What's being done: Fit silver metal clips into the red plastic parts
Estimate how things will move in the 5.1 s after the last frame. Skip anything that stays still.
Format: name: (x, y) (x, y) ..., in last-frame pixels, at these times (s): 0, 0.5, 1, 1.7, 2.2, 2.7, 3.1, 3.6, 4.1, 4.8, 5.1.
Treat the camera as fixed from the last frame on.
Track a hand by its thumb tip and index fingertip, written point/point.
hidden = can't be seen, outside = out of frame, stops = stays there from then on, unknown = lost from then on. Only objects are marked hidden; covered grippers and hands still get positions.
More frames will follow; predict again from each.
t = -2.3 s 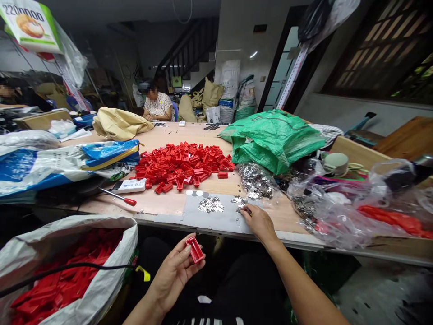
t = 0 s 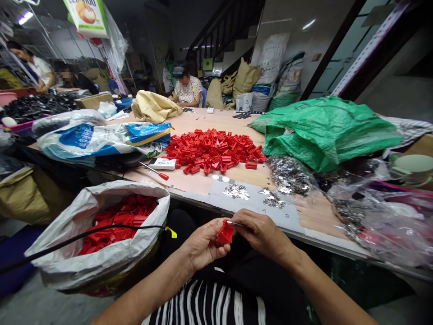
red plastic part: (225, 233) (226, 235) (227, 234) (231, 226) (230, 231) (230, 238) (223, 223) stops
small yellow-handled screwdriver: (239, 226) (239, 228) (247, 224) (247, 222) (247, 230) (245, 232) hidden hidden hidden hidden hidden
left hand: (224, 221)/(229, 223) (226, 224)/(232, 224) (226, 223)/(226, 223) (230, 224)/(232, 216) (233, 237)/(237, 226) (230, 244)/(233, 231) (224, 226)/(223, 215) stops
right hand: (233, 225)/(228, 227) (235, 227)/(231, 232) (236, 224)/(236, 226) (235, 222)/(241, 224) (235, 230)/(237, 226) (237, 239)/(235, 232) (253, 199)/(250, 200) (251, 196)/(250, 199) (248, 198)/(248, 199) (250, 196)/(249, 197) (246, 197)/(246, 197)

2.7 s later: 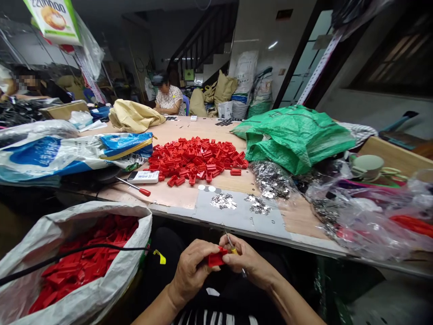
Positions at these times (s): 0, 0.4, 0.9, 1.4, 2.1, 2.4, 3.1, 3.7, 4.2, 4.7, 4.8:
red plastic part: (217, 257) (209, 240) (207, 239) (208, 240) (205, 239) (207, 239) (206, 242) (216, 227) (219, 229) (217, 225) (217, 224)
small yellow-handled screwdriver: (233, 247) hidden hidden hidden hidden hidden hidden (247, 217) (236, 225) (239, 217) (237, 218)
silver metal clip: hidden hidden hidden hidden hidden hidden (242, 207) (236, 215) (224, 221) hidden hidden
left hand: (218, 264)/(221, 249) (211, 244)/(209, 230) (209, 242)/(207, 229) (209, 243)/(207, 230) (205, 242)/(204, 229) (208, 243)/(207, 230) (208, 244)/(204, 232) (219, 232)/(214, 221) (222, 234)/(224, 222) (220, 230)/(219, 217) (219, 227)/(219, 214)
right hand: (225, 259)/(223, 249) (239, 208)/(236, 208) (236, 204)/(236, 207) (234, 206)/(234, 208) (236, 204)/(235, 206) (232, 205)/(232, 206) (245, 209)/(241, 208) (236, 214)/(236, 214) (225, 223)/(225, 221) (234, 217)/(228, 215) (234, 219)/(227, 214)

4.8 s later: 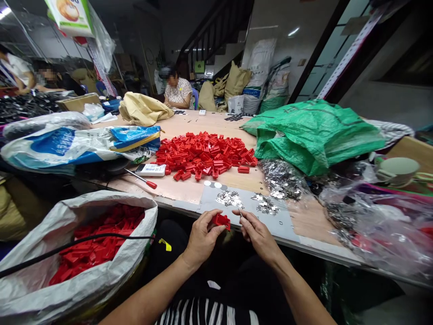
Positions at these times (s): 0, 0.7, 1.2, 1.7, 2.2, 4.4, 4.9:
red plastic part: (222, 221) (220, 210) (220, 210) (215, 213) (205, 223) hidden hidden
red plastic part: hidden hidden hidden hidden hidden (195, 185) (206, 238)
small yellow-handled screwdriver: (243, 217) (230, 219) (228, 219) (230, 222) (218, 224) hidden (224, 239)
left hand: (223, 225)/(224, 212) (221, 216)/(227, 204) (222, 216)/(227, 205) (221, 219)/(221, 208) (200, 218)/(204, 217) (187, 239)/(183, 227) (211, 243)/(209, 232)
right hand: (240, 217)/(233, 212) (232, 217)/(227, 218) (231, 217)/(228, 219) (233, 217)/(226, 216) (216, 228)/(207, 213) (193, 196)/(191, 195) (214, 239)/(209, 237)

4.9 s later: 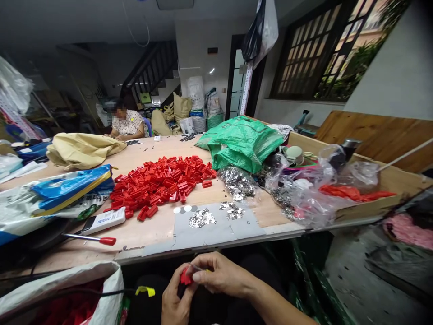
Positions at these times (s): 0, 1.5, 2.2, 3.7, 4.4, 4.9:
red plastic part: (186, 277) (198, 290) (197, 290) (196, 291) (192, 253) (193, 258)
small yellow-handled screwdriver: (202, 269) hidden hidden hidden (222, 238) (209, 247)
silver metal clip: hidden hidden hidden (234, 212) (210, 242) (198, 248)
left hand: (193, 279)/(189, 266) (204, 292)/(197, 282) (203, 292)/(196, 282) (203, 294)/(195, 284) (198, 258)/(191, 243) (199, 262)/(195, 246)
right hand: (193, 275)/(188, 275) (236, 221)/(234, 222) (240, 215)/(238, 215) (238, 214)/(236, 216) (213, 241)/(212, 241) (206, 251)/(200, 253)

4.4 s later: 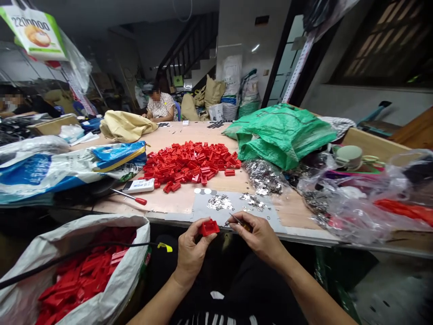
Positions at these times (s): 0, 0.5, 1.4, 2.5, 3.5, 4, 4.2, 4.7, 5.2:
red plastic part: (209, 227) (210, 232) (210, 232) (217, 238) (219, 247) (210, 232) (209, 233) (207, 231) (205, 224)
small yellow-handled screwdriver: (240, 222) (226, 227) (231, 225) (231, 226) (228, 237) hidden hidden hidden (228, 217)
silver metal clip: (228, 223) (216, 225) (219, 226) hidden hidden hidden hidden hidden hidden
silver metal clip: hidden hidden hidden hidden hidden hidden hidden (232, 204) (219, 216)
left hand: (214, 233)/(209, 220) (215, 237)/(213, 222) (215, 237)/(212, 223) (221, 243)/(220, 227) (221, 254)/(221, 237) (212, 234)/(209, 226) (212, 235)/(209, 226) (210, 233)/(207, 225) (204, 223)/(201, 209)
right hand: (231, 223)/(229, 223) (223, 230)/(217, 230) (223, 226)/(220, 227) (225, 230)/(228, 233) (227, 245)/(227, 241) (235, 207)/(233, 208) (231, 206)/(230, 207) (234, 204)/(233, 205) (221, 217)/(218, 217)

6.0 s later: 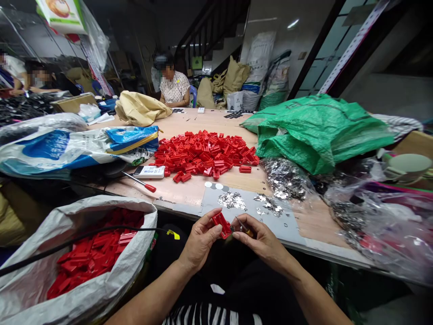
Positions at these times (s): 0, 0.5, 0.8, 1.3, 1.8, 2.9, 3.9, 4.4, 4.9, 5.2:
red plastic part: (221, 225) (217, 216) (219, 213) (220, 214) (221, 215) (217, 232) (218, 241) (203, 234) (76, 222) hidden
small yellow-handled screwdriver: (244, 228) (237, 224) (235, 220) (232, 222) (229, 221) (231, 231) (233, 239) (234, 238) hidden hidden
left hand: (222, 226)/(221, 210) (225, 223)/(222, 211) (224, 220)/(227, 205) (224, 219)/(229, 205) (223, 220)/(228, 208) (212, 224)/(212, 230) (212, 227)/(221, 232) (202, 230)/(198, 233) (109, 212)/(86, 199) (137, 214)/(116, 197)
right hand: (233, 231)/(233, 230) (236, 223)/(229, 217) (234, 221)/(229, 219) (235, 221)/(228, 222) (232, 221)/(228, 222) (229, 239)/(219, 219) (223, 248)/(221, 233) (231, 246)/(227, 232) (251, 222)/(248, 218) (248, 212)/(244, 206)

